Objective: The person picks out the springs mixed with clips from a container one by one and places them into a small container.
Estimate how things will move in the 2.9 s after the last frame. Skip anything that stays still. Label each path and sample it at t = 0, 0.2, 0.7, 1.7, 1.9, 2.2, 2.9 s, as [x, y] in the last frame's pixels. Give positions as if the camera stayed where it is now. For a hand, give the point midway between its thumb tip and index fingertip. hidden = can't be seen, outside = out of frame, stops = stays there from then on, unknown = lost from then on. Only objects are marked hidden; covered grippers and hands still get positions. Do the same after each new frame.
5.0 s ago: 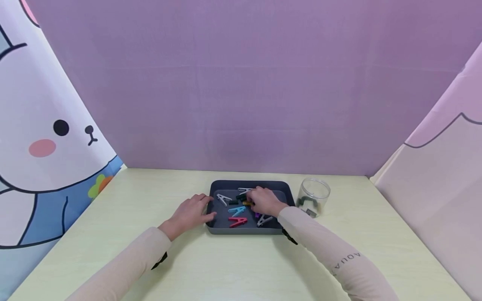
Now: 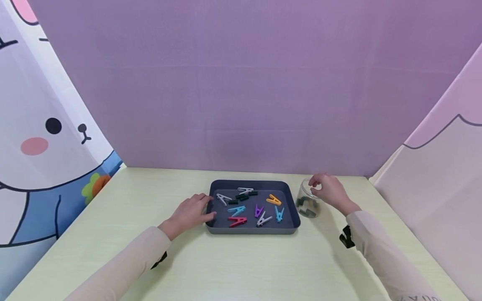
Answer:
right hand: [311, 188] [311, 188] [309, 184] [281, 186] [273, 188] [266, 188] [254, 188]

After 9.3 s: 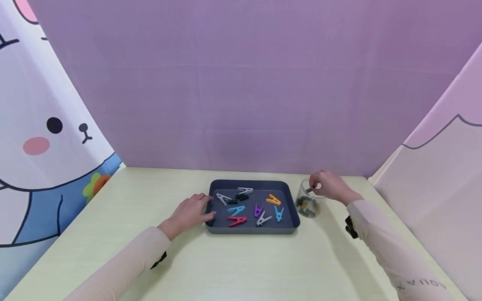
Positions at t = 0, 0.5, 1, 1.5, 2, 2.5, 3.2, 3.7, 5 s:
right hand: [312, 190] [311, 191] [310, 191] [308, 187] [302, 181] [286, 186] [262, 196] [252, 196] [246, 200]

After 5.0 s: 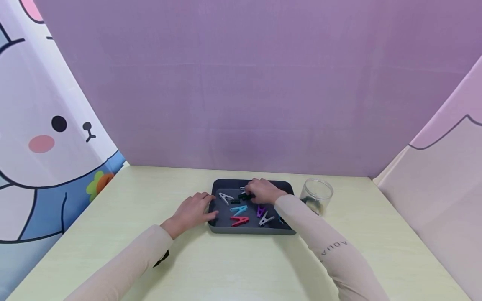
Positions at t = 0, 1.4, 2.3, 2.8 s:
dark green spring: [248, 197] [248, 198] [252, 197] [260, 192]
right hand: [248, 200] [249, 201] [253, 198] [261, 193]

